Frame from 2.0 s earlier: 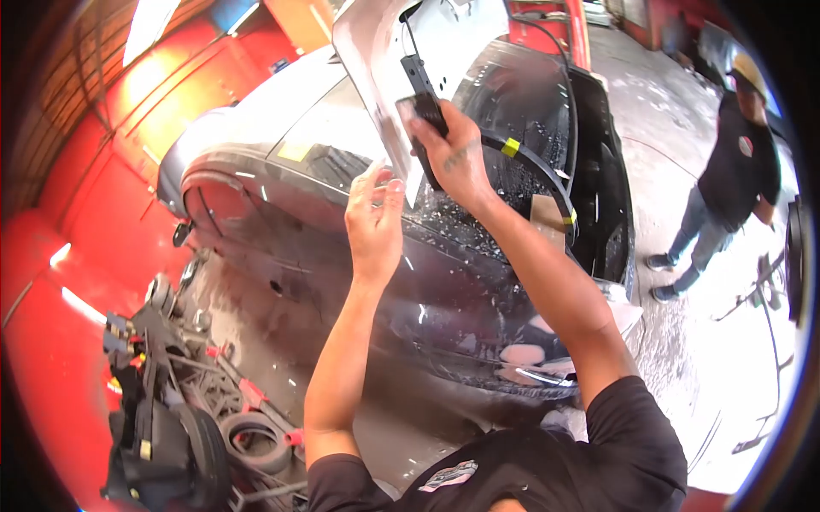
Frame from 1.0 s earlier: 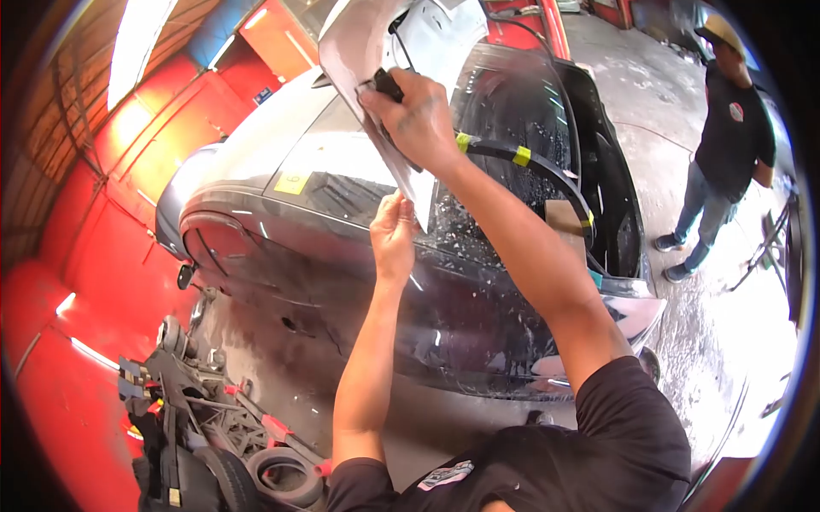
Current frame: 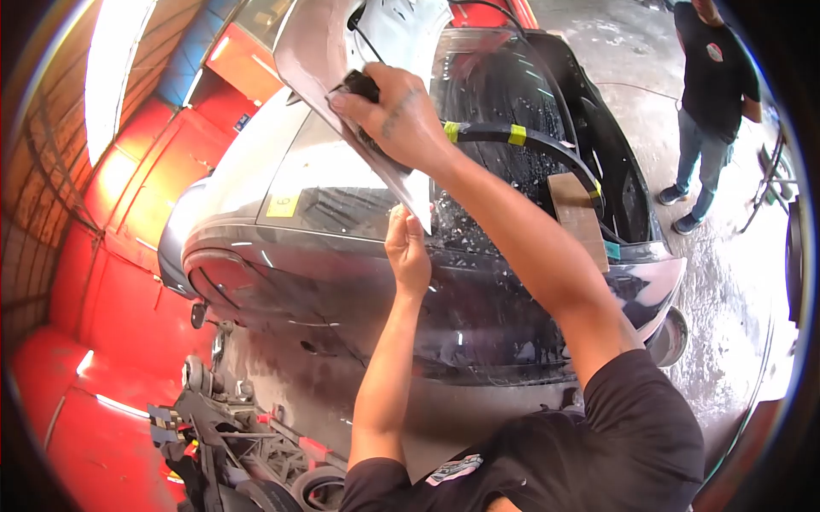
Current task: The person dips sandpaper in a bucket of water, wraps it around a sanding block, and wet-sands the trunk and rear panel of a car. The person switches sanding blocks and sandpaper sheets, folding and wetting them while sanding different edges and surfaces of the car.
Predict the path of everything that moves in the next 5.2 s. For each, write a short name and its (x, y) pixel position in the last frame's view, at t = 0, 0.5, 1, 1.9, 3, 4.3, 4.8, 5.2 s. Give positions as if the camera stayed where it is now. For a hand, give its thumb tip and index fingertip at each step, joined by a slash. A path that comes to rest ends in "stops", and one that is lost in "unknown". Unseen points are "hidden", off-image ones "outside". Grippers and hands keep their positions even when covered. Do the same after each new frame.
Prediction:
sanding block wrapped in black sandpaper: (369, 118) (379, 127) (375, 121) (352, 96) (386, 139) (378, 133) (371, 129) (368, 119)
left hand: (413, 214)/(424, 204) (412, 217)/(425, 210) (411, 220)/(419, 206) (415, 217)/(427, 210) (411, 217)/(426, 213) (412, 217)/(426, 213) (414, 221)/(431, 221) (415, 218)/(436, 221)
right hand: (337, 106)/(362, 103) (351, 123)/(376, 124) (346, 115)/(374, 116) (335, 100)/(359, 102) (363, 138)/(387, 140) (353, 128)/(377, 128) (354, 127)/(375, 124) (346, 114)/(366, 108)

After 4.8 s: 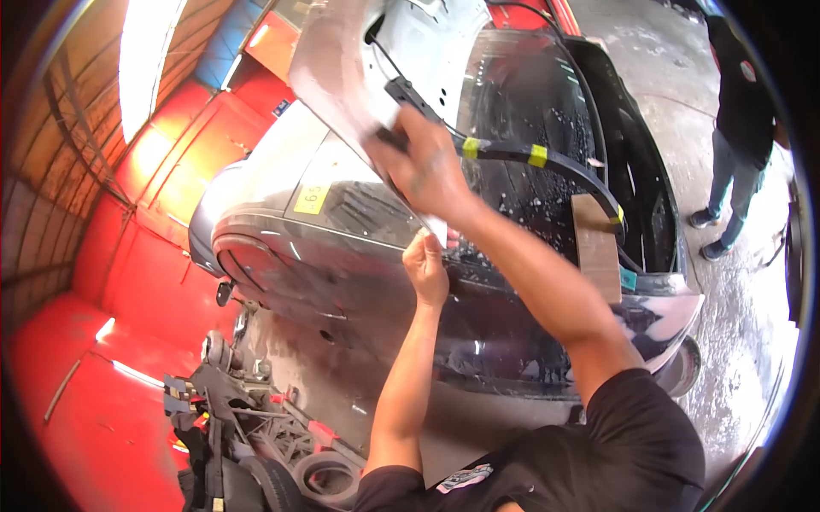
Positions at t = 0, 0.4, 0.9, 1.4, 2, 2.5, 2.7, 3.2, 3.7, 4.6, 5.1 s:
sanding block wrapped in black sandpaper: (388, 146) (385, 137) (342, 84) (336, 82) (344, 31) (358, 23) (413, 9) (360, 36) (340, 61) (461, 127) (502, 265)
left hand: (429, 235)/(448, 234) (431, 232)/(453, 234) (431, 233)/(455, 239) (429, 232)/(455, 240) (430, 232)/(453, 241) (433, 232)/(452, 242) (432, 231)/(452, 242) (429, 232)/(454, 240) (434, 232)/(451, 238) (427, 232)/(431, 226) (320, 83)/(293, 85)
right hand: (371, 144)/(393, 140) (363, 131)/(383, 125) (333, 95)/(349, 86) (324, 91)/(340, 79) (329, 35)/(348, 23) (339, 26)/(361, 15) outside (337, 35)/(356, 27) (328, 57)/(342, 45) (415, 87)/(434, 88) (484, 242)/(488, 238)

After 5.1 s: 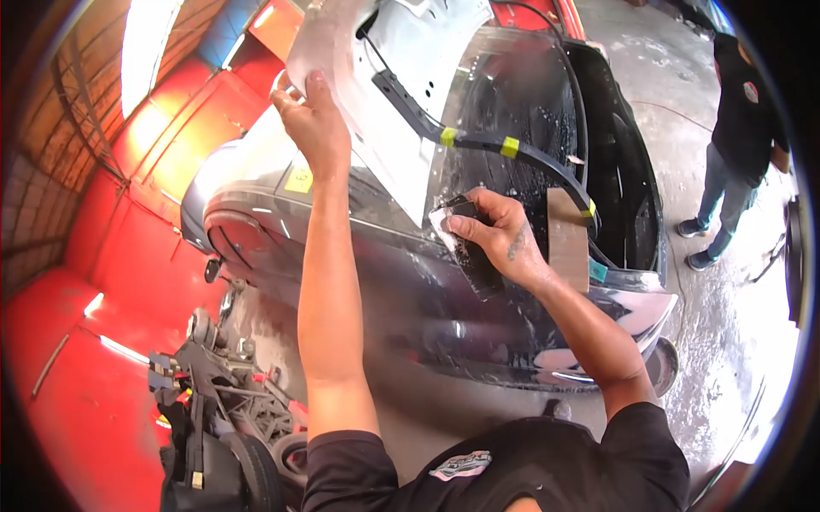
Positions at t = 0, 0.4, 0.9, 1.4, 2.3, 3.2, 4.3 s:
sanding block wrapped in black sandpaper: (466, 243) (509, 247) (423, 172) (380, 141) (343, 110) (324, 95) (349, 124)
left hand: (314, 73)/(290, 72) (398, 166)/(375, 155) (310, 132)/(317, 128) (403, 211)/(414, 204) (400, 218)/(410, 208) (402, 210)/(416, 205) (401, 213)/(417, 213)
right hand: (450, 220)/(456, 218) (502, 233)/(498, 216) (425, 177)/(425, 164) (374, 147)/(378, 132) (342, 117)/(359, 114) (324, 103)/(338, 99) (347, 134)/(364, 129)

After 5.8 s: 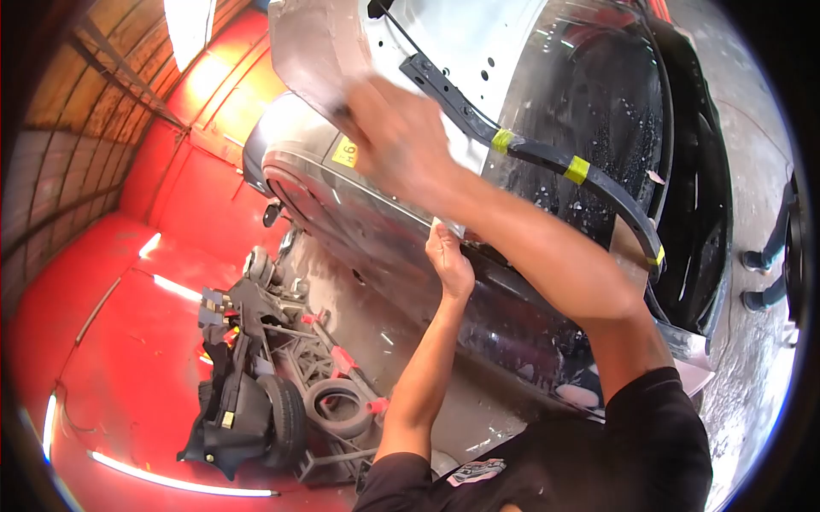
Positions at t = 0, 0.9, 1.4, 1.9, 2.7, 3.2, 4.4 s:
sanding block wrapped in black sandpaper: (346, 115) (391, 153) (317, 89) (373, 135) (472, 227) (506, 228) (467, 313)
left hand: (438, 225)/(460, 215) (441, 222)/(459, 219) (441, 223)/(462, 220) (437, 225)/(460, 222) (291, 82)/(312, 97) (413, 180)/(400, 182) (434, 300)/(421, 271)
right hand: (354, 127)/(348, 109) (387, 161)/(389, 147) (334, 107)/(337, 92) (366, 137)/(383, 131) (470, 240)/(483, 230) (502, 240)/(514, 229) (505, 349)/(470, 349)

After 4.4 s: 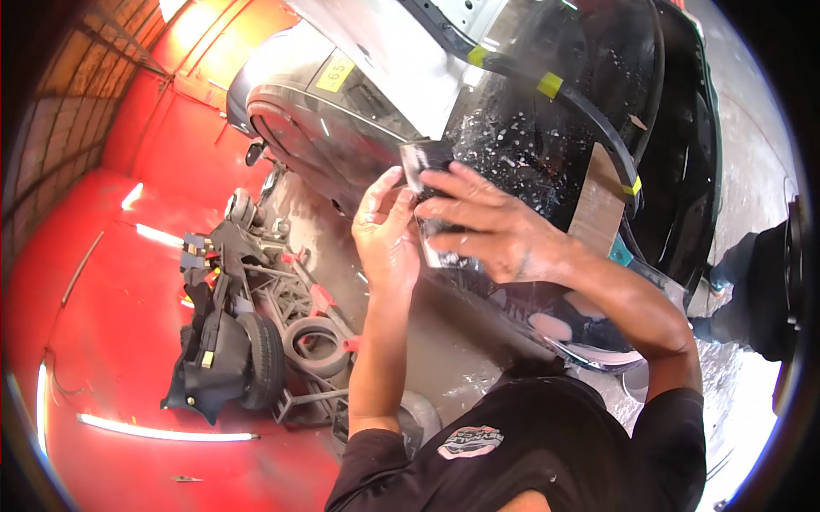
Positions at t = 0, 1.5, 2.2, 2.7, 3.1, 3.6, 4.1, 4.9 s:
sanding block wrapped in black sandpaper: (436, 205) (413, 160) (423, 179) (429, 169) (393, 75) (371, 50) (348, 34) (375, 64)
left hand: (404, 195)/(393, 170) (406, 197)/(385, 169) (411, 194)/(412, 193) (404, 169)/(400, 159) (349, 106)/(347, 87) (405, 119)/(414, 113) (403, 118)/(421, 119) (408, 125)/(421, 124)
right hand: (475, 248)/(437, 240) (427, 179)/(430, 167) (439, 195)/(443, 175) (429, 175)/(429, 162) (392, 70)/(393, 58) (371, 55)/(379, 47) (362, 40)/(360, 31) (377, 73)/(377, 62)

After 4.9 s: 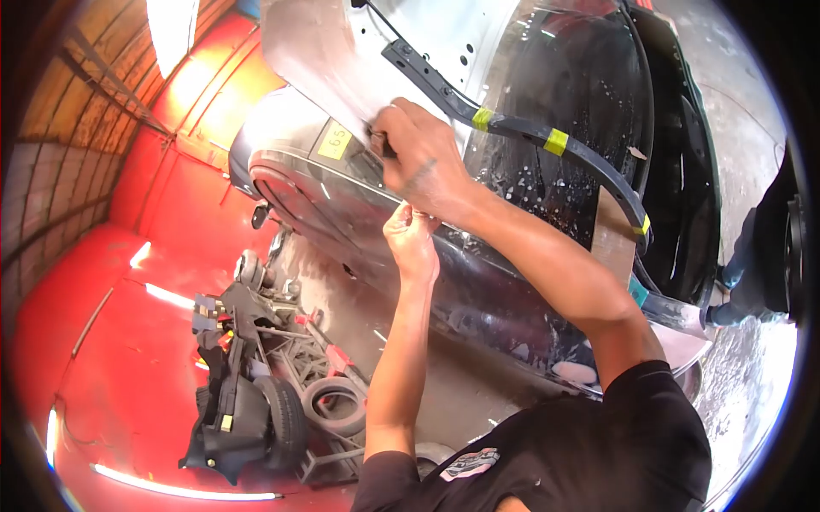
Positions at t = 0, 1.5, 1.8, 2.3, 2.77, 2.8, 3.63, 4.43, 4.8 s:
sanding block wrapped in black sandpaper: (382, 141) (438, 225) (462, 371) (496, 397) (508, 402) (507, 404) (497, 413) (649, 469) (672, 420)
left hand: (418, 198)/(430, 194) (398, 190)/(400, 177) (302, 69)/(311, 78) (377, 138)/(375, 144) (314, 75)/(301, 86) (325, 85)/(310, 93) (363, 177)/(377, 145) (629, 476)/(639, 460) (667, 423)/(668, 417)
right hand: (384, 150)/(384, 139) (427, 229)/(436, 226) (463, 375)/(463, 371) (490, 405)/(490, 397) (501, 410)/(502, 403) (500, 411)/(501, 404) (492, 418)/(496, 410) (648, 466)/(651, 461) (670, 425)/(673, 415)

